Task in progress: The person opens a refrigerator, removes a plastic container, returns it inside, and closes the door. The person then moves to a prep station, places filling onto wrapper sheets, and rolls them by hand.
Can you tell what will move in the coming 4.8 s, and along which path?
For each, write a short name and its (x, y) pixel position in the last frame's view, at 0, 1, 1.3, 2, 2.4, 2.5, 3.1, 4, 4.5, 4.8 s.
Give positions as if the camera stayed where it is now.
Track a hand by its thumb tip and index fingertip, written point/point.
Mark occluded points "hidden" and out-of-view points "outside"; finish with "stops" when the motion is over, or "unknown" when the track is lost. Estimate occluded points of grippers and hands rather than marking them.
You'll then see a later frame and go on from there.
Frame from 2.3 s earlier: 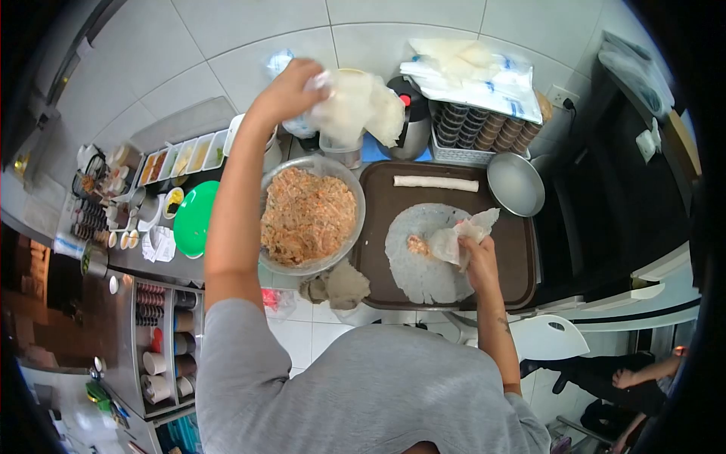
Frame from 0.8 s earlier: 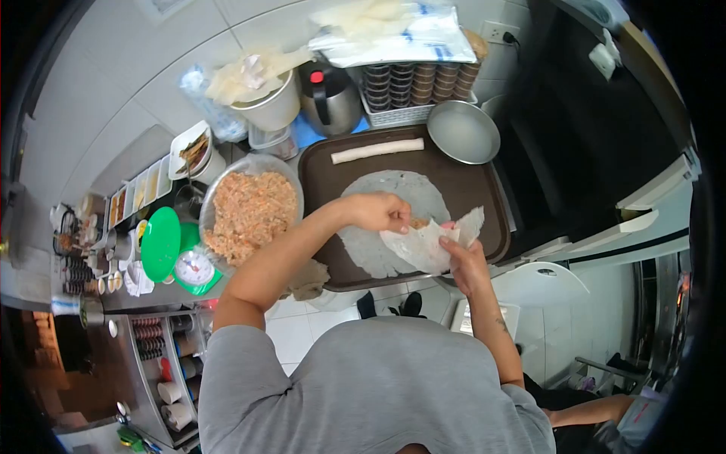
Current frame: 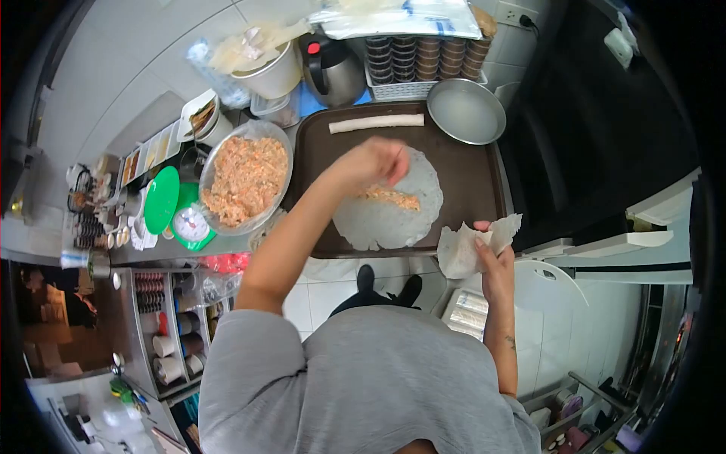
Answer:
torn piece of wrapper sheet: (472, 245) (382, 241) (375, 239) (369, 232) (368, 230) (375, 233) stops
strip of orange filling: (390, 197) (390, 197) (390, 197) (390, 197) (390, 197) (388, 194) (386, 198) (369, 198) stops
left hand: (393, 174)/(400, 174) (355, 250)/(364, 239) (345, 229)/(345, 222) (344, 218)/(344, 211) (344, 197)/(347, 186) (362, 194)/(369, 182) (366, 210)/(375, 203) (427, 174)/(448, 156) (383, 226)/(410, 197) (369, 231)/(389, 211)
right hand: (478, 241)/(478, 226) (387, 233)/(391, 220) (400, 240)/(407, 237) (396, 242)/(396, 228) (404, 234)/(404, 222) (402, 214)/(400, 204) (416, 225)/(419, 215) (411, 242)/(412, 233) (420, 238)/(425, 225) (415, 241)/(415, 233)

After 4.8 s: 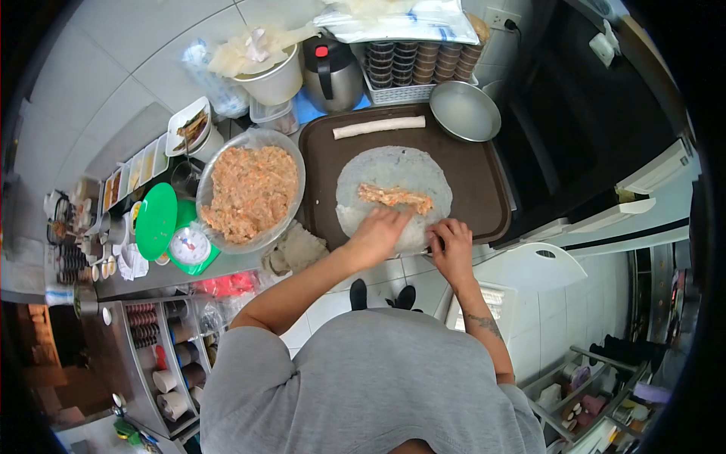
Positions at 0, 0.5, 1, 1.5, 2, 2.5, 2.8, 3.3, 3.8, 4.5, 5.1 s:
strip of orange filling: (395, 199) (396, 199) (382, 205) (387, 210) (399, 206) (412, 200) (417, 201) (393, 202) (387, 201) (425, 206) (412, 203)
left hand: (391, 232)/(410, 210) (384, 207)/(388, 201) (382, 204)/(384, 192) (378, 197)/(376, 191) (375, 197)/(376, 194) (400, 205)/(404, 194) (397, 206)/(404, 193) (381, 206)/(386, 194) (366, 202)/(372, 191) (399, 202)/(400, 200) (400, 212)/(403, 191)
right hand: (434, 237)/(434, 229) (417, 214)/(412, 201) (388, 204)/(386, 189) (416, 205)/(413, 192) (435, 206)/(433, 196) (429, 211)/(429, 197) (428, 211)/(427, 198) (401, 211)/(398, 191) (394, 210)/(395, 189) (426, 214)/(425, 201) (433, 216)/(430, 193)

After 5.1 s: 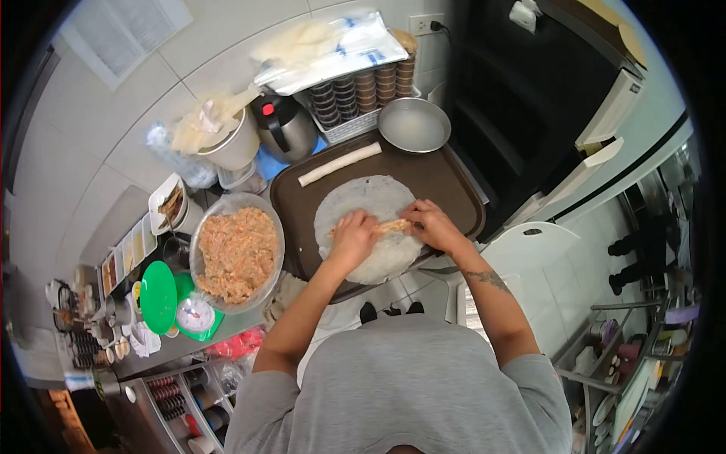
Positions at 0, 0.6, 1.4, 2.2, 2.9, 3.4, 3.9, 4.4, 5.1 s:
strip of orange filling: (383, 228) (376, 230) (373, 231) (367, 233) (369, 231) (373, 230) (358, 234) (372, 231) (362, 236)
left hand: (377, 239)/(375, 218) (366, 236)/(366, 227) (352, 238)/(353, 226) (344, 237)/(347, 230) (358, 241)/(355, 216) (349, 245)/(348, 229) (338, 247)/(335, 231) (331, 245)/(330, 239) (311, 241)/(313, 236)
right hand: (409, 233)/(400, 213) (383, 240)/(373, 216) (385, 235)/(383, 219) (363, 240)/(358, 219) (376, 235)/(372, 217) (402, 237)/(392, 204) (351, 246)/(342, 224) (348, 245)/(337, 233) (356, 242)/(347, 231)

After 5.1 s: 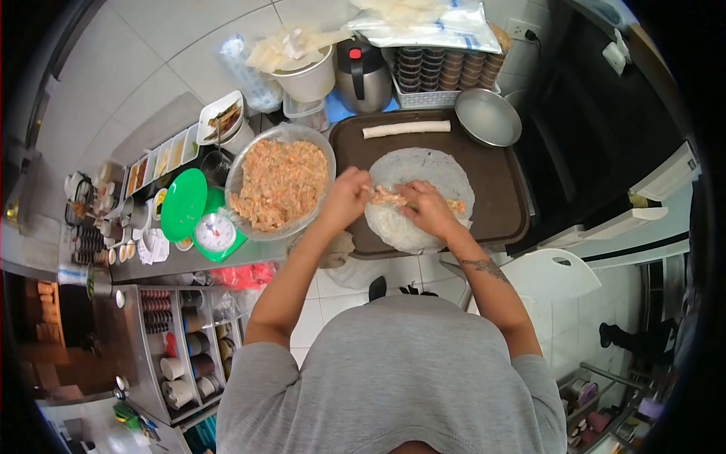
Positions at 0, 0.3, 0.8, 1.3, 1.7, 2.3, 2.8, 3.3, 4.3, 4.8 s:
torn piece of wrapper sheet: (402, 230) (402, 230) (402, 230) (402, 230) (402, 230) (402, 230) (402, 230) (402, 230) (422, 229) (427, 223)
left hand: (362, 190)/(366, 185) (292, 183)/(293, 174) (375, 200)/(385, 193) (382, 202)/(385, 195) (389, 204)/(392, 194) (434, 210)/(438, 201) (393, 201)/(398, 183) (382, 205)/(388, 193) (401, 225)/(405, 219) (408, 237)/(418, 225)
right hand: (404, 206)/(399, 193) (399, 206)/(394, 191) (402, 206)/(397, 191) (395, 212)/(391, 186) (450, 218)/(447, 189) (452, 214)/(448, 192) (449, 212)/(448, 187) (411, 211)/(406, 196) (431, 248)/(433, 217) (442, 235)/(439, 225)

